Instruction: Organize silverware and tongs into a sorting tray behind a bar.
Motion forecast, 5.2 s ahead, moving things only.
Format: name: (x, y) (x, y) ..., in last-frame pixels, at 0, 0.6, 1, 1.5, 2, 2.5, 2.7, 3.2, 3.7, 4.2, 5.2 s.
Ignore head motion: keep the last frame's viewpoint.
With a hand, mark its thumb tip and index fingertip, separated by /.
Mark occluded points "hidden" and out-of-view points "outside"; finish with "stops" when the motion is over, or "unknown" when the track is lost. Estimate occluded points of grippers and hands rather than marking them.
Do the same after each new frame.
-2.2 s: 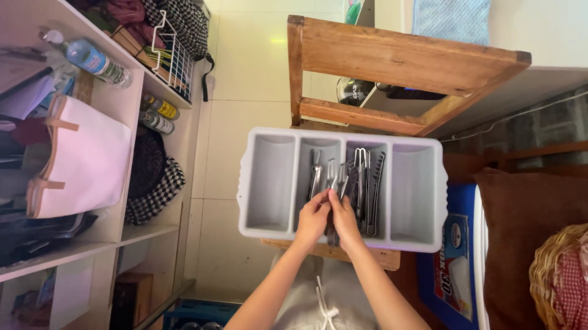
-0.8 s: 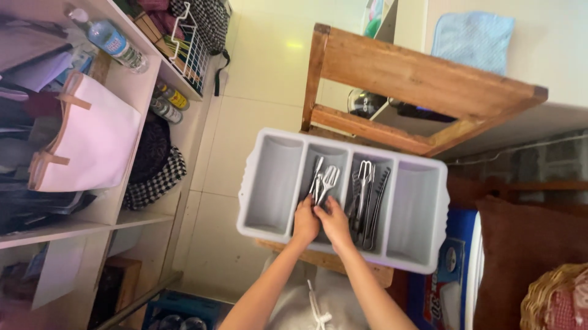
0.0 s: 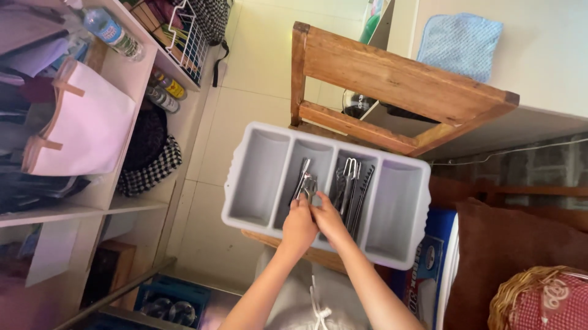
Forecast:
slotted steel serving tongs: (309, 191) (357, 186) (355, 186) (364, 185) stops
left hand: (312, 220)/(299, 195) (350, 226)/(346, 200) (347, 230)/(343, 206) (330, 225)/(315, 200) outside outside outside outside outside outside outside
right hand: (310, 205)/(317, 193) (352, 207)/(371, 180) (349, 217)/(355, 197) (324, 209)/(330, 183) (241, 301)/(230, 273) outside outside outside outside outside outside

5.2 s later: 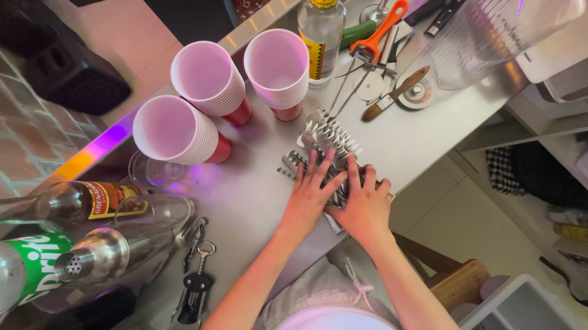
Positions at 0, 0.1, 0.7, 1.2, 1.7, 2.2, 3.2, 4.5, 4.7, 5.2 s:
toothed steel pasta tongs: (299, 170) (296, 171) (300, 184) (327, 198) (431, 190) (559, 324) outside hidden hidden hidden
left hand: (328, 194)/(346, 170) (325, 187)/(343, 163) (284, 182)/(296, 161) (329, 200)/(345, 180) (403, 237)/(411, 196) outside/(539, 322) outside (567, 304)/outside (489, 255)/(484, 204) (319, 210)/(302, 183)
right hand: (326, 210)/(352, 157) (321, 209)/(352, 153) (324, 198)/(345, 168) (329, 199)/(322, 191) (435, 199)/(428, 192) outside/(559, 323) outside (587, 318)/outside (502, 251)/(521, 215) (340, 202)/(355, 160)

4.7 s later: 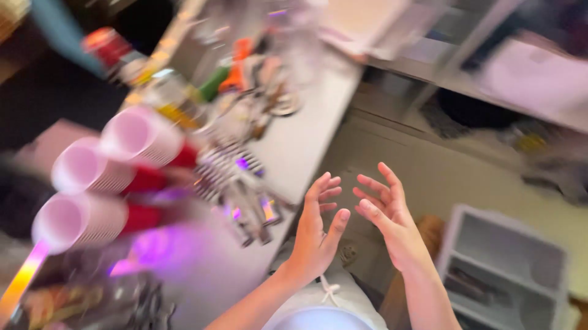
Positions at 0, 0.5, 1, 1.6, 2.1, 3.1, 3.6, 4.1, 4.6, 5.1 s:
toothed steel pasta tongs: (215, 209) (215, 209) (209, 209) (208, 216) (194, 229) (417, 192) (573, 322) outside outside outside
left hand: (346, 212)/(325, 173) (230, 236)/(208, 220) (240, 237)/(210, 223) (239, 250)/(219, 237) (229, 264)/(198, 245) (385, 253)/(392, 223) (490, 328)/(534, 328) outside outside/(476, 327) (447, 327)/(477, 326)
right hand: (367, 202)/(380, 166) (233, 222)/(241, 181) (207, 243)/(215, 206) (201, 250)/(207, 212) (201, 244)/(203, 218) (395, 214)/(415, 191) (544, 322)/(559, 316) outside outside outside

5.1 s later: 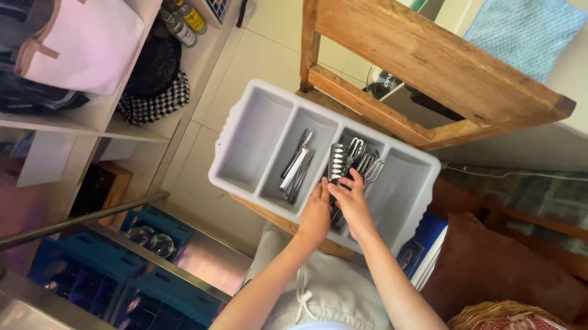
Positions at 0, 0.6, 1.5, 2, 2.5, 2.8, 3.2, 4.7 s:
left hand: (324, 204)/(323, 177) (309, 217)/(299, 197) outside outside outside outside outside outside
right hand: (332, 185)/(351, 170) (301, 197)/(319, 163) outside outside outside outside outside outside

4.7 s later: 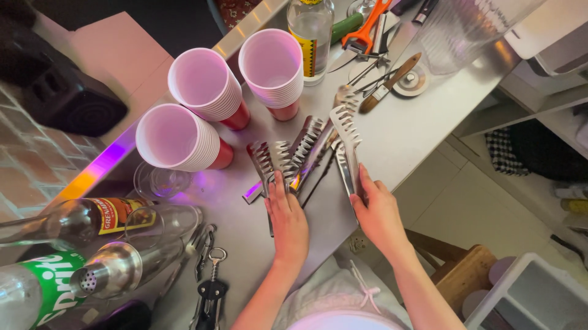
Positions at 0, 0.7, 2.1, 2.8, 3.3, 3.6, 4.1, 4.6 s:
toothed steel pasta tongs: (348, 151) (371, 157) outside outside outside outside outside (547, 313)
left hand: (294, 203)/(291, 194) (337, 197)/(326, 179) outside outside outside outside (521, 313)/(546, 308) (508, 280)/(540, 285)
right hand: (354, 197)/(362, 163) (385, 185)/(392, 159) outside outside outside outside (539, 322)/outside (531, 294)/(526, 313)

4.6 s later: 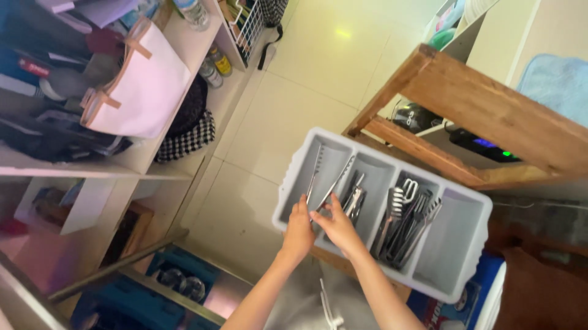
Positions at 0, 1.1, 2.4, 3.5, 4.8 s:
left hand: (306, 225)/(301, 195) (323, 251)/(311, 233) outside outside outside
right hand: (312, 214)/(331, 192) (329, 241)/(317, 216) outside outside outside

